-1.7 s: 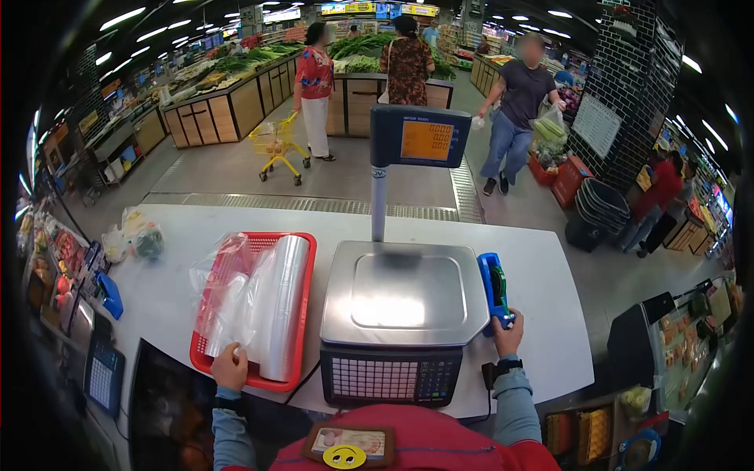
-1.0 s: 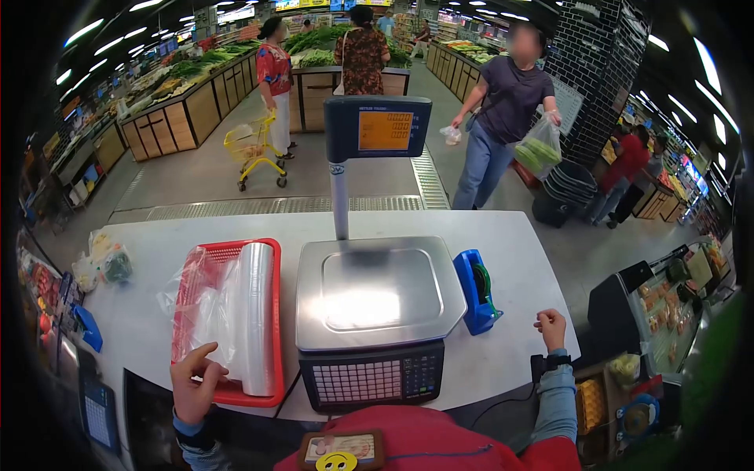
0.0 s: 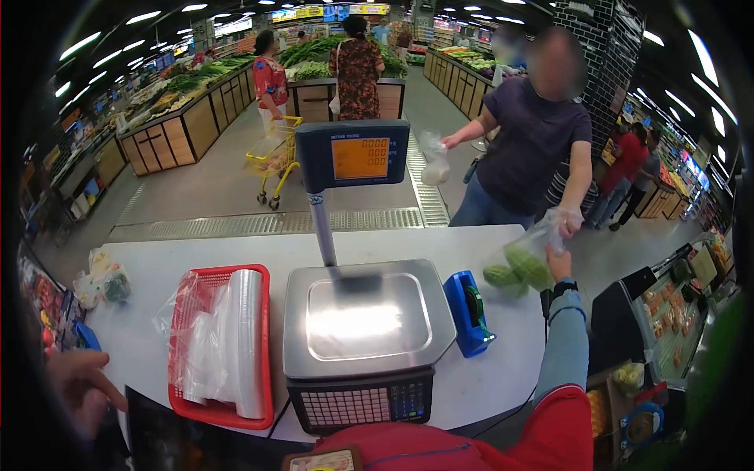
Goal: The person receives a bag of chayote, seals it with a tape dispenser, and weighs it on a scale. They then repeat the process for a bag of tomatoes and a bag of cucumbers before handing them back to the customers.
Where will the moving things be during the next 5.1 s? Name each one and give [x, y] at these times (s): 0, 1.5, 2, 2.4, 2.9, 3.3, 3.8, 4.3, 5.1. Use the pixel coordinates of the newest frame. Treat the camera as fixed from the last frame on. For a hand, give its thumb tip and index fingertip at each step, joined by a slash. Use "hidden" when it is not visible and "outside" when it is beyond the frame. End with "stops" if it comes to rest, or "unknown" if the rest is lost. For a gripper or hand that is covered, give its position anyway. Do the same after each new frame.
clear plastic bag of green chayote: [522, 264] [367, 354] [371, 392] [367, 315] [380, 347] [363, 332] [363, 336] [357, 335] [337, 316]
strip of green sealing tape: hidden hidden hidden hidden [489, 332] [497, 337] [377, 303] [343, 298] [301, 291]
left hand: [97, 391]/[88, 348] [375, 275]/[378, 311] [390, 247]/[360, 310] [383, 244]/[369, 278] [394, 297]/[411, 285] [363, 281]/[356, 277] [367, 280]/[366, 268] [356, 274]/[351, 267] [294, 285]/[299, 276]
right hand: [545, 245]/[552, 247] [432, 263]/[411, 249] [454, 325]/[402, 318] [518, 327]/[508, 320] [495, 337]/[490, 338] [501, 341]/[500, 343] [378, 323]/[379, 312] [346, 286]/[341, 277] [463, 375]/[457, 363]

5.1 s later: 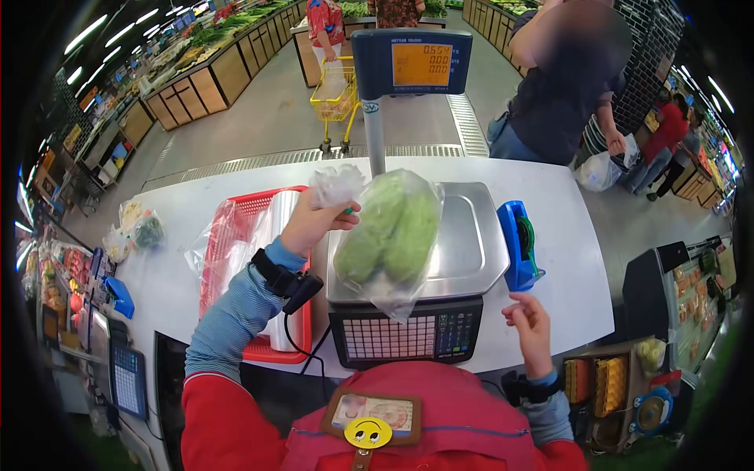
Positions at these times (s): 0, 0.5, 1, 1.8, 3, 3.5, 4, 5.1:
clear plastic bag of green chayote: [388, 237] [402, 231] [398, 232] [398, 232] [402, 235] [432, 229] [513, 259] [604, 134]
strip of green sealing tape: [349, 211] [339, 207] [330, 203] [330, 203] hidden hidden hidden hidden
white price label: hidden hidden hidden hidden [516, 262] [471, 217] hidden hidden
left hand: [348, 195]/[352, 188] [363, 231]/[359, 201] [269, 292]/[269, 284] [261, 286]/[264, 280] [371, 222]/[357, 233] [404, 208]/[401, 230] [484, 215]/[497, 215] [258, 306]/[263, 288]
right hand: [516, 307]/[512, 293] [454, 342]/[473, 312] [452, 343]/[475, 310] [466, 343]/[477, 312] [526, 254]/[519, 256] [464, 219]/[466, 210] [530, 270]/[514, 231] [619, 171]/[605, 160]

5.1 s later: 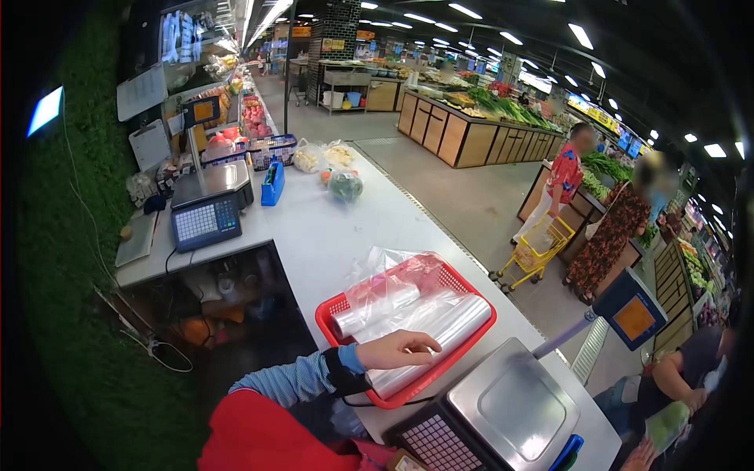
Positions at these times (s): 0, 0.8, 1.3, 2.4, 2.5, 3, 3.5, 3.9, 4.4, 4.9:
left hand: [429, 358]/[439, 349] [569, 358]/[575, 352] [517, 364]/[523, 352] [451, 305]/[453, 301] [447, 303]/[449, 298] [444, 308]/[447, 300] stops
right hand: [653, 456]/[652, 444] outside stops

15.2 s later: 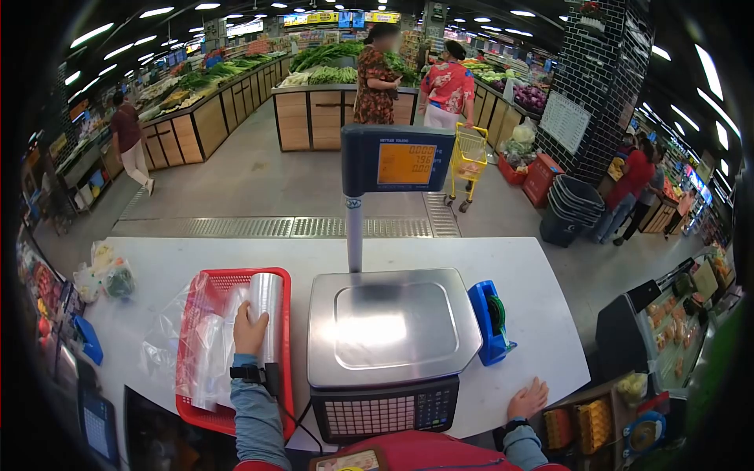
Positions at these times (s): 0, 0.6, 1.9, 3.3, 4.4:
right hand: [526, 389]/[539, 376] [526, 388]/[539, 376] [518, 394]/[537, 385] [540, 376]/[557, 367] [515, 403]/[538, 382]

